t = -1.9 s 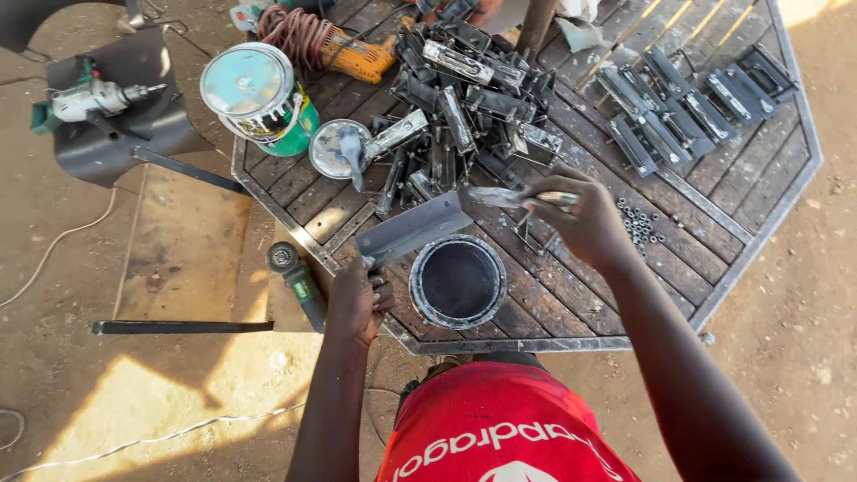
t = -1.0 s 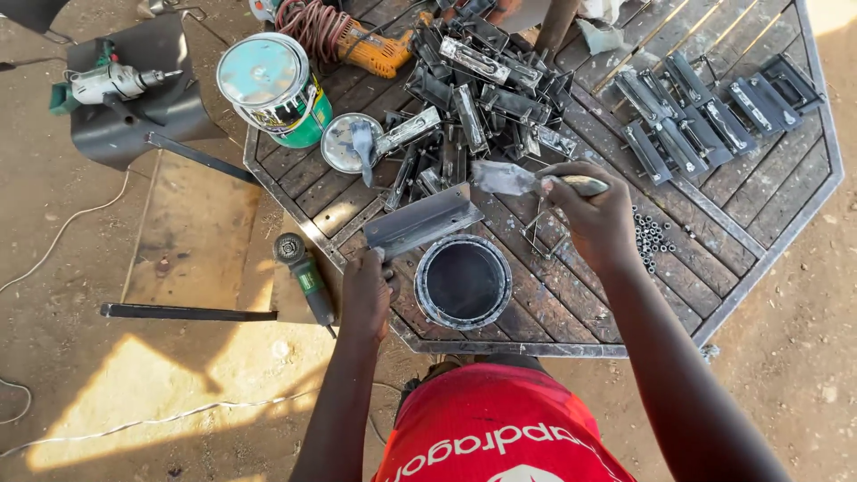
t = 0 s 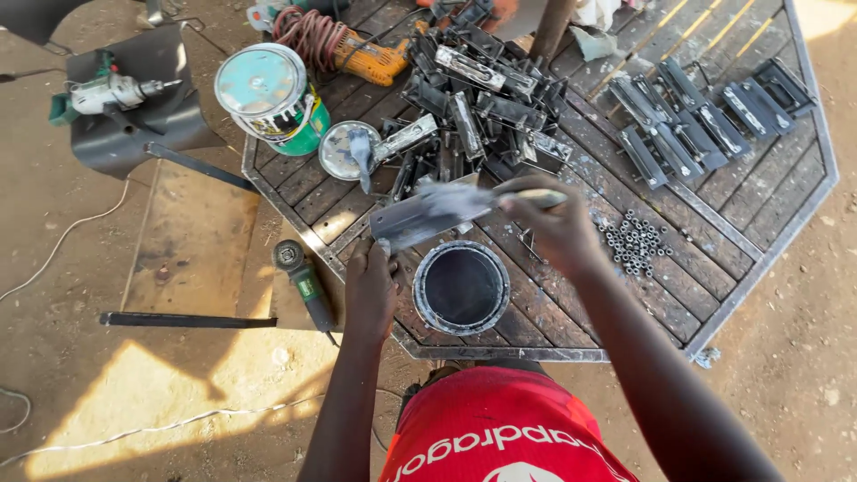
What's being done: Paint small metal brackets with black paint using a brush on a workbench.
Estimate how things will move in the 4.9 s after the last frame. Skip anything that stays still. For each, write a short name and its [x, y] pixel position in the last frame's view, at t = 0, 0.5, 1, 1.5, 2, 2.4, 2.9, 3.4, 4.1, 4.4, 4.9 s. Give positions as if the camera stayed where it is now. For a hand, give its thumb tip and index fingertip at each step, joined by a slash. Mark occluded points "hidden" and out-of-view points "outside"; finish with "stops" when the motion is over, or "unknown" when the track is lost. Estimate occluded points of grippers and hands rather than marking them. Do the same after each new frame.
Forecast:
paint brush: [489, 201] [474, 215] [524, 198] [561, 188] [583, 184] [571, 167] [510, 203] [529, 188] [530, 196] [457, 230] [518, 189]
metal angle bracket: [422, 217] [441, 219] [418, 220] [419, 222] [410, 209] [405, 214] [418, 226] [420, 220] [410, 219] [428, 220] [410, 224]
left hand: [384, 244]/[382, 233] [399, 244]/[412, 248] [369, 251]/[383, 252] [368, 251]/[382, 254] [376, 255]/[380, 266] [370, 257]/[376, 267] [374, 261]/[386, 266] [374, 257]/[388, 253] [369, 255]/[381, 261] [382, 255]/[387, 241] [365, 254]/[382, 254]
right hand: [495, 202]/[496, 191] [485, 191]/[491, 211] [551, 177]/[546, 191] [589, 166]/[587, 178] [629, 168]/[624, 174] [614, 153]/[608, 162] [536, 177]/[539, 192] [555, 163]/[559, 181] [557, 177]/[558, 189] [474, 206]/[477, 212] [536, 182]/[540, 180]

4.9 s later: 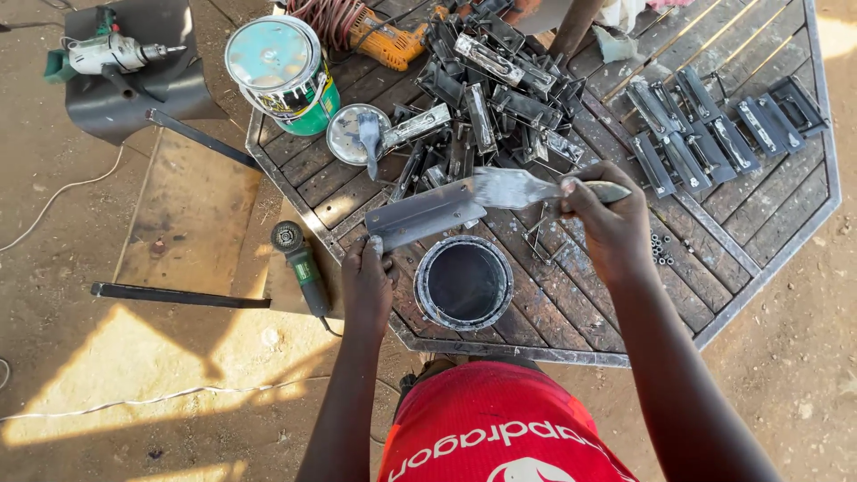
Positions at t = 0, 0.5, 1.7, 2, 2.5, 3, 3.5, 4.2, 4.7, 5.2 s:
paint brush: [540, 189] [488, 201] [555, 214] [516, 248] [513, 249] [508, 245] [499, 270] [516, 248] stops
metal angle bracket: [423, 216] [425, 216] [467, 278] [486, 302] [496, 314] [380, 249] [395, 262] [498, 256] [525, 245] [514, 281]
left hand: [375, 242]/[392, 243] [388, 239]/[399, 249] [424, 285]/[433, 280] [441, 302]/[457, 296] [458, 314]/[469, 309] [345, 291]/[348, 288] [378, 309]/[379, 314] [480, 288]/[498, 295] [530, 269]/[522, 261] [491, 312]/[491, 310]
right hand: [560, 183]/[562, 181] [505, 208]/[506, 194] [587, 178]/[590, 184] [543, 203]/[544, 220] [526, 203]/[526, 222] [525, 275]/[517, 261] [505, 308]/[507, 290] [515, 275]/[528, 282] [545, 248]/[558, 247] [551, 250]/[556, 251]

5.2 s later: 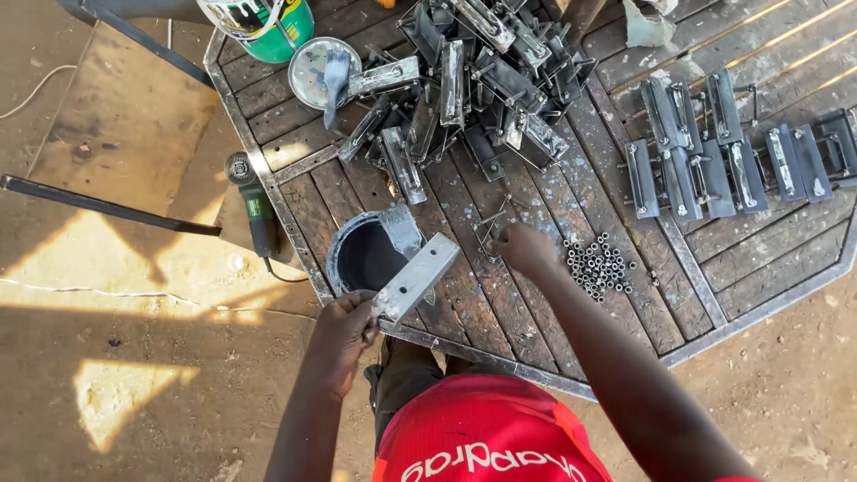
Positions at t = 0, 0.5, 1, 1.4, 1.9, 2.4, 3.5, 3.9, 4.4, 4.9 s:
metal angle bracket: [416, 277] [426, 241] [471, 217] [478, 217] [476, 225] [471, 231] [477, 305] [448, 298] [504, 217] [492, 226]
metal strip with two bolts: [493, 237] [519, 223] [528, 226] [523, 223] [518, 225] [505, 234] [484, 297] [461, 296] [488, 218] [472, 223]
left hand: [378, 305]/[385, 302] [400, 294]/[407, 286] [439, 270]/[444, 261] [444, 271]/[452, 261] [438, 273]/[448, 265] [431, 279]/[443, 269] [432, 304]/[442, 294] [445, 272]/[440, 270] [467, 253]/[471, 270] [506, 238]/[503, 260]
right hand: [491, 250]/[499, 252] [522, 231]/[518, 228] [539, 239]/[535, 240] [533, 235]/[527, 237] [524, 232]/[518, 239] [509, 247]/[503, 250] [514, 268]/[494, 265] [486, 282]/[485, 269] [518, 234]/[513, 230] [494, 259]/[490, 256]

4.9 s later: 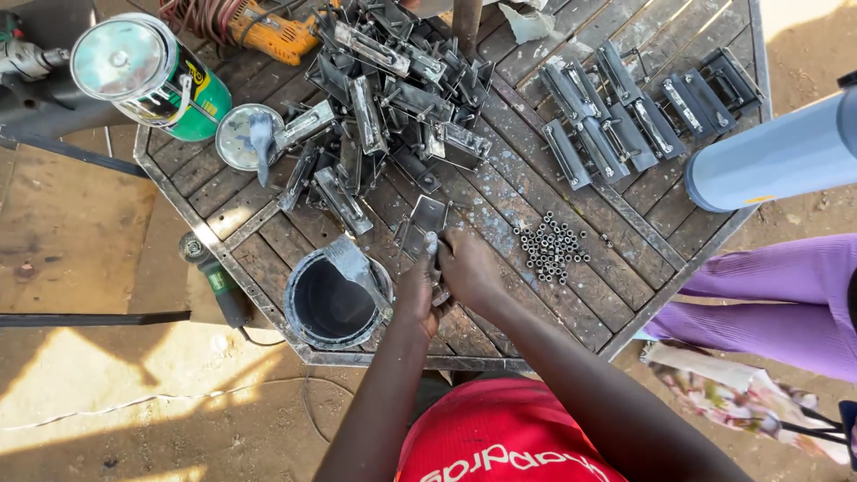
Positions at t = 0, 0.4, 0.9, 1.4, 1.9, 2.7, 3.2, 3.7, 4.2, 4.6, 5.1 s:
paint brush: [363, 274] [363, 274] [363, 274] [363, 274] [361, 265] [358, 251] [323, 272] [311, 288] [332, 282] [322, 285] [348, 252]
metal angle bracket: [424, 230] [419, 216] [417, 210] [420, 208] [415, 231] [275, 273] [228, 310] [196, 321] [205, 313] [241, 293] [250, 287]
metal strip with two bolts: [407, 233] [395, 216] [394, 204] [414, 194] [408, 221] [259, 269] [217, 302] [184, 314] [196, 304] [232, 283] [246, 277]
left hand: [436, 237]/[444, 259] [429, 223]/[427, 248] [429, 217]/[395, 233] [411, 251]/[395, 210] [382, 263]/[391, 250] [251, 300]/[252, 290] [206, 332]/[215, 322] [171, 345]/[175, 332] [177, 338]/[183, 321] [205, 310]/[211, 296] [213, 300]/[223, 284]
right hand: [436, 260]/[434, 259] [428, 239]/[421, 237] [420, 240]/[416, 241] [443, 225]/[447, 234] [439, 188]/[445, 213] [380, 263]/[382, 246] [330, 284]/[335, 266] [308, 287]/[318, 283] [337, 282]/[345, 280] [325, 290]/[330, 284] [374, 246]/[371, 250]

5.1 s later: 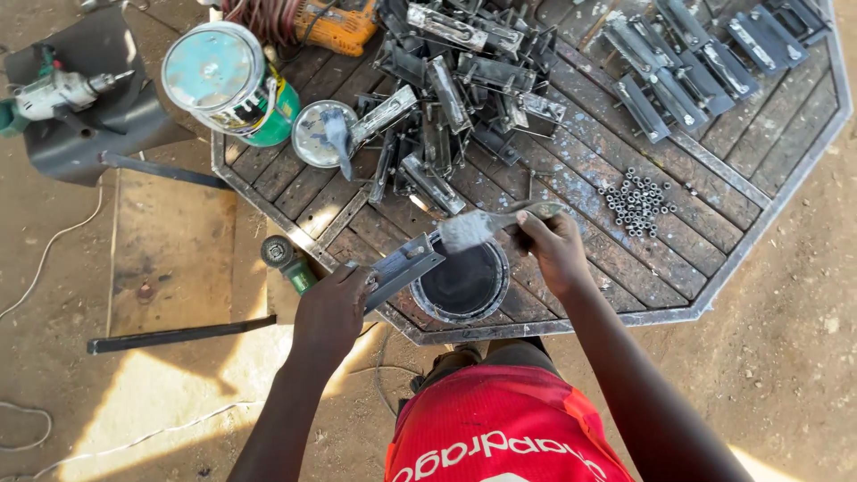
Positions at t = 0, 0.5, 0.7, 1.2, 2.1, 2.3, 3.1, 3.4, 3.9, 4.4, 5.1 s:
paint brush: [498, 222] [495, 206] [498, 204] [489, 204] [501, 218] [511, 244] [486, 246] [491, 244] [461, 227] [457, 243] [521, 216]
metal angle bracket: [399, 272] [406, 259] [408, 254] [413, 240] [416, 240] [432, 236] [416, 228] [419, 212] [430, 213] [425, 218] [381, 214]
metal strip with two bolts: [394, 262] [399, 249] [401, 245] [406, 231] [410, 231] [421, 227] [419, 220] [423, 213] [421, 214] [411, 214] [393, 209]
left hand: [371, 287]/[372, 273] [369, 273]/[375, 253] [369, 269]/[376, 247] [376, 253]/[380, 233] [386, 252]/[394, 240] [404, 255]/[411, 244] [405, 254]/[409, 235] [409, 251]/[406, 231] [436, 224]/[438, 256] [437, 225]/[435, 253] [417, 254]/[340, 221]
right hand: [519, 214]/[513, 219] [518, 199]/[511, 203] [516, 200]/[511, 205] [505, 199]/[498, 201] [498, 225]/[491, 219] [462, 238]/[481, 243] [454, 229]/[468, 248] [460, 215]/[469, 237] [449, 235]/[447, 226] [445, 246]/[442, 239] [557, 200]/[542, 215]

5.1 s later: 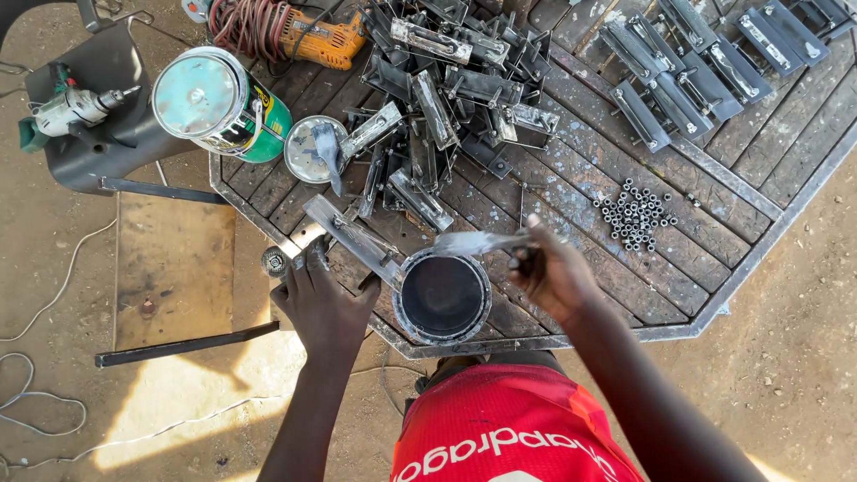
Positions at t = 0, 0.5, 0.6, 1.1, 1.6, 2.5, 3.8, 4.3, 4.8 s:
paint brush: [495, 242] [474, 264] [464, 263] [477, 263] [469, 256] [560, 208] [502, 247] [586, 173] [575, 192]
metal angle bracket: [355, 241] [360, 231] [359, 224] [364, 224] [365, 223] [378, 262] [383, 363] [410, 375] [474, 370]
metal strip with two bolts: [367, 236] [372, 227] [374, 221] [379, 220] [382, 217] [380, 252] [386, 355] [409, 358] [458, 346]
left hand: [391, 280]/[313, 249] [402, 267]/[318, 240] [406, 269]/[324, 238] [410, 259]/[326, 231] [413, 260]/[329, 235] [407, 303]/[351, 271] [426, 375]/[351, 370] [428, 393]/[369, 377] [449, 370]/[474, 391]
right hand: [533, 227]/[519, 240] [503, 260]/[506, 258] [490, 260]/[494, 260] [503, 262]/[508, 262] [496, 253]/[501, 257] [580, 234]/[575, 214] [522, 225]/[513, 222] [575, 180]/[569, 181] [536, 207]/[525, 208]

